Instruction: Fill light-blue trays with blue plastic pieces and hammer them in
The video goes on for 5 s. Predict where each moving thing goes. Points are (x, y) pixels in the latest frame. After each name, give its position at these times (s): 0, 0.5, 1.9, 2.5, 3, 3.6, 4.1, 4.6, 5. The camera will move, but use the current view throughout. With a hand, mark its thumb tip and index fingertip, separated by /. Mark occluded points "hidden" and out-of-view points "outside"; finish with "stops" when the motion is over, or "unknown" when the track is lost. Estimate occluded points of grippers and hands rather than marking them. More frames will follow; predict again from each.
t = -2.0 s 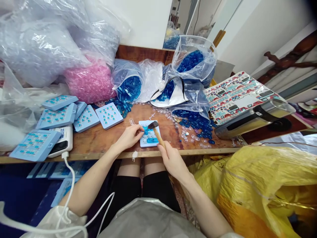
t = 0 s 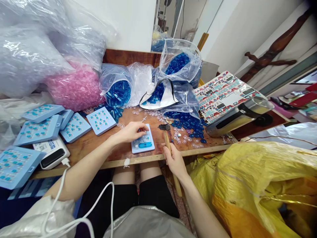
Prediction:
wooden-handled hammer: (168, 144) (168, 144) (170, 143) (168, 144) (168, 145) (166, 145) (166, 145) (162, 149) (167, 149)
left hand: (145, 132)/(148, 131) (158, 101)/(162, 97) (142, 117)/(146, 115) (150, 136)/(150, 134) (143, 139)/(151, 138) (150, 141)/(148, 140) (149, 140)/(151, 137) (147, 141)/(150, 132) (140, 137)/(142, 132)
right hand: (165, 147)/(162, 146) (166, 148)/(162, 147) (166, 147)/(163, 145) (164, 147)/(162, 146) (164, 147)/(162, 146) (163, 147)/(161, 146) (162, 148)/(161, 146) (161, 155)/(158, 153) (165, 153)/(161, 151)

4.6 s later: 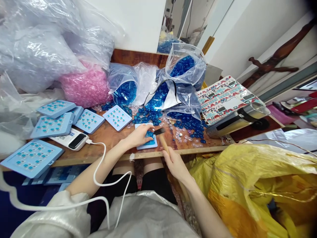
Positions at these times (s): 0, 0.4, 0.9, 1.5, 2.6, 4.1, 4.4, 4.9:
wooden-handled hammer: (165, 146) (170, 146) (170, 148) (168, 150) (174, 157) (171, 141) (171, 143) (171, 145)
white power bank with cable: (71, 139) (71, 139) (71, 139) (71, 138) (71, 141) (55, 99) (46, 100) (46, 100)
left hand: (152, 139)/(155, 130) (146, 135)/(148, 130) (87, 164)/(85, 166) (92, 137)/(88, 133) (81, 144)/(69, 140) (65, 92)/(63, 89) (44, 129)/(51, 119) (43, 171)/(34, 154)
right hand: (165, 152)/(161, 150) (168, 150)/(164, 148) (166, 150)/(164, 148) (165, 152)/(162, 150) (172, 160)/(167, 158) (168, 145)/(165, 146) stops

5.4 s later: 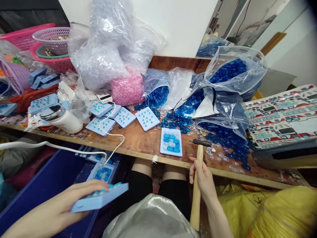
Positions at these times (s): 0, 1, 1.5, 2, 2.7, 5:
wooden-handled hammer: (199, 162) (201, 160) (200, 162) (200, 162) (198, 164) (184, 156)
light-blue studded tray: (101, 197) (142, 138) stops
light-blue studded tray: (100, 108) (111, 110) (130, 111) stops
light-blue studded tray: (101, 125) (101, 125) (101, 125) (101, 125) (114, 129) (114, 132)
left hand: (94, 209)/(110, 188) (123, 121)/(122, 111) (125, 114)/(121, 111) unknown
right hand: (196, 160)/(190, 159) (196, 160)/(191, 159) (196, 160)/(191, 158) (196, 160)/(191, 159) (194, 161)/(190, 160) (179, 154)/(179, 151)

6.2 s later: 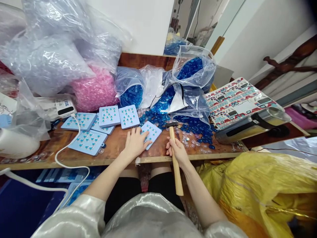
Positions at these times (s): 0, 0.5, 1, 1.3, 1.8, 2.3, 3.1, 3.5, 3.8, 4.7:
wooden-handled hammer: (174, 145) (174, 143) (172, 143) (173, 141) (172, 141) (173, 140) (173, 144) (172, 144) (172, 145) (157, 139)
light-blue studded tray: (149, 134) (154, 140) stops
left hand: (151, 142)/(148, 133) (143, 126)/(143, 119) (141, 111)/(144, 109) (153, 102)/(154, 98) (152, 100)/(151, 96) unknown
right hand: (171, 139)/(168, 139) (171, 140)/(168, 138) (168, 140)/(166, 139) (171, 139)/(167, 137) (170, 140)/(167, 138) (171, 140)/(168, 138) (169, 141)/(167, 138) (169, 141)/(166, 139) (169, 141)/(167, 139) (160, 145)/(157, 141)

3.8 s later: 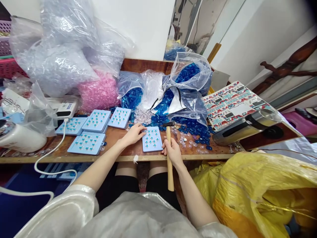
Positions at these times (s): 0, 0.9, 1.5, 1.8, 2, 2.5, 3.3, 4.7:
wooden-handled hammer: (169, 143) (154, 138) (164, 140) (165, 141) (168, 142) (168, 144) (164, 136) (170, 142)
left hand: (145, 133)/(147, 131) (145, 133)/(145, 130) (136, 123)/(139, 122) (150, 130)/(157, 125) (153, 132)/(157, 123) (150, 132)/(152, 132) (148, 133)/(149, 127) (152, 129)/(153, 129)
right hand: (165, 139)/(164, 138) (157, 143)/(155, 139) (163, 143)/(160, 139) (163, 144)/(161, 140) (166, 146)/(164, 142) (167, 147)/(164, 143) (161, 141)/(159, 138) (168, 145)/(165, 143)

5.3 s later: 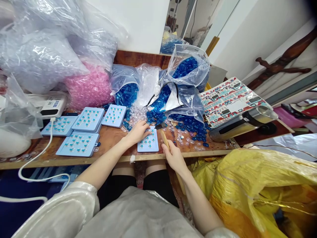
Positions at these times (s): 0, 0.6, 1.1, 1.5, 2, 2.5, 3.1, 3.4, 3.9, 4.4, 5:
left hand: (151, 133)/(149, 130) (140, 121)/(142, 121) (154, 132)/(156, 129) (154, 132)/(155, 129) (148, 126)/(151, 122) (142, 125)/(143, 124) (154, 135)/(154, 135) (153, 134)/(153, 135) (153, 135)/(155, 134) (152, 135)/(156, 126) (142, 122)/(147, 120)

